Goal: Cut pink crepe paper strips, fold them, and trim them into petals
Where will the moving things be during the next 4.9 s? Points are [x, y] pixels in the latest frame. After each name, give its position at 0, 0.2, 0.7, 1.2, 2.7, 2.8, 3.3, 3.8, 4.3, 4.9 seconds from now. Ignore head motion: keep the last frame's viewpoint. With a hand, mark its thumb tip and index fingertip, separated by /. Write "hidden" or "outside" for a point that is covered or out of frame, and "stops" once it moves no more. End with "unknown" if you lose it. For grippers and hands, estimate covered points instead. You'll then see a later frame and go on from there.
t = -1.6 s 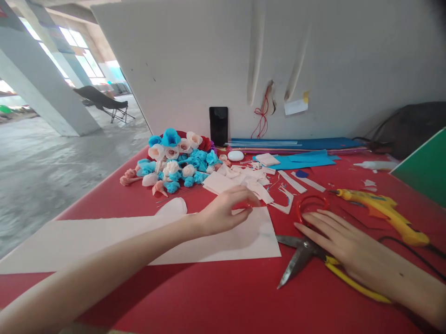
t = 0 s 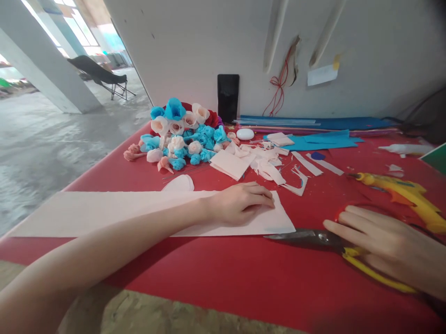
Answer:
scissors with red and yellow handles: [331, 241] [331, 242] [311, 239] [318, 247] [302, 250] [297, 248] [286, 243] [279, 244] [272, 245] [271, 250]
right hand: [368, 234]/[324, 228] [358, 239]/[323, 226] [338, 234]/[303, 221] [350, 244]/[314, 232] [330, 249]/[303, 237] [323, 248]/[300, 237] [311, 239]/[284, 230] unknown

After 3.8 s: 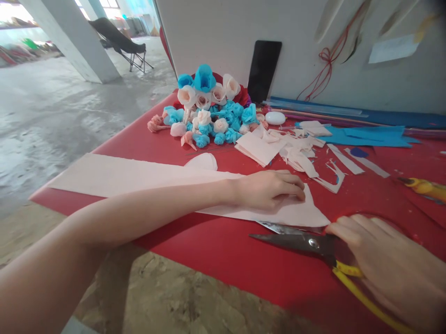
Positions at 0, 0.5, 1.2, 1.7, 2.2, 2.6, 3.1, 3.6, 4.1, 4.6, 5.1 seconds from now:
scissors with red and yellow handles: [305, 237] [297, 236] [297, 241] [342, 247] [349, 243] [331, 235] [330, 232] [332, 241] [314, 232] [322, 238] [302, 234]
long pink crepe paper strip: [185, 190] [185, 190] [185, 190] [207, 207] [213, 213] stops
pale pink paper petal cutout: [202, 162] [202, 162] [202, 162] [219, 167] [227, 168] stops
left hand: [297, 197]/[305, 204] [292, 196]/[305, 201] [292, 195]/[304, 202] [259, 196]/[280, 207] [260, 203]/[278, 210] [259, 204]/[278, 211] [259, 204]/[279, 211] [259, 202]/[278, 211] [262, 202]/[279, 210] stops

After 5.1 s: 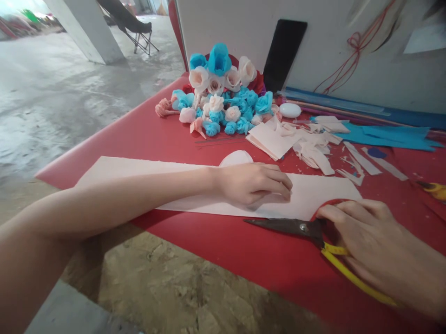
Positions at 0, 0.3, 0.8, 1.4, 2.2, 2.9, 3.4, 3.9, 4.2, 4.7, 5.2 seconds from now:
scissors with red and yellow handles: [311, 231] [310, 229] [302, 229] [293, 229] [288, 234] [274, 232] [289, 234] [337, 253] [325, 253] [317, 250] [315, 255]
long pink crepe paper strip: [220, 203] [220, 203] [220, 203] [220, 203] [220, 203] [220, 203] [220, 203] [279, 218] stops
pale pink paper petal cutout: [237, 159] [237, 159] [237, 159] [237, 159] [237, 159] [237, 159] [256, 165] [277, 171] stops
left hand: [275, 194]/[290, 205] [280, 197]/[290, 205] [273, 193]/[291, 207] [275, 194]/[290, 207] [268, 190]/[289, 207] [274, 194]/[288, 206] [253, 170]/[288, 196] [271, 205]/[289, 215] [270, 207]/[289, 215] stops

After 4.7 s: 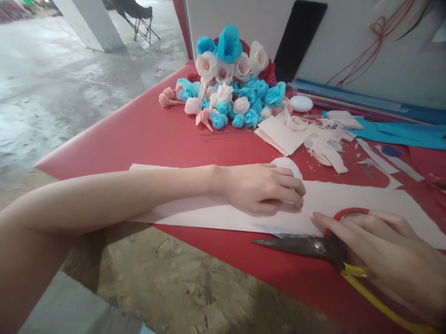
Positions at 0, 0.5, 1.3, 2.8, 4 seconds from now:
scissors with red and yellow handles: [328, 250] [325, 255] [311, 250] [279, 245] [264, 247]
left hand: [284, 205]/[300, 215] [285, 205]/[299, 214] [279, 203]/[298, 216] [290, 206]/[309, 205] [286, 206]/[319, 195]
right hand: [357, 244]/[316, 222] [358, 252]/[319, 224] [339, 244]/[308, 223] [303, 239]/[274, 211] [282, 241]/[262, 227]

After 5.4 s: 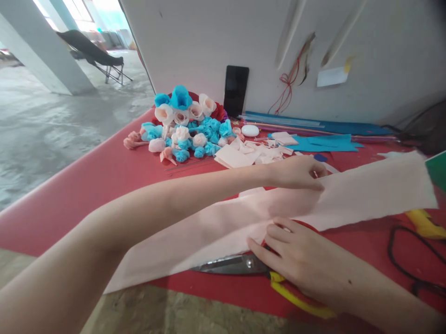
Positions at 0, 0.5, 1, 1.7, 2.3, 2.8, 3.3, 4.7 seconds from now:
scissors with red and yellow handles: [259, 265] [257, 261] [257, 264] [243, 258] [251, 265] [236, 267] [232, 275] hidden
long pink crepe paper strip: [268, 213] [237, 216] [229, 233] [222, 227] stops
left hand: [321, 188]/[321, 192] [275, 171]/[281, 167] [229, 223]/[241, 220] [231, 226]/[241, 220] [232, 228]/[241, 221] [231, 221]/[244, 210] [231, 222]/[246, 203] [235, 221]/[247, 201]
right hand: [270, 256]/[249, 242] [266, 245]/[243, 239] [275, 253]/[245, 237] [257, 241]/[237, 239] [266, 247]/[246, 248] [250, 249]/[236, 254] [250, 259]/[232, 261] unknown

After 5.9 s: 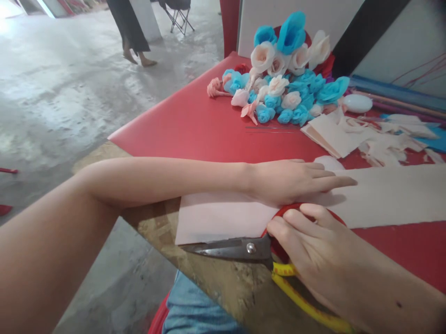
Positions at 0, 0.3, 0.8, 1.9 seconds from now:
scissors with red and yellow handles: [261, 250] [261, 254] [250, 252] hidden
left hand: [337, 203]/[356, 185] [338, 201]/[354, 181] [344, 202]/[354, 181] [328, 203]/[346, 190]
right hand: [292, 241]/[271, 234] [287, 239]/[267, 241] [276, 239]/[256, 234] unknown

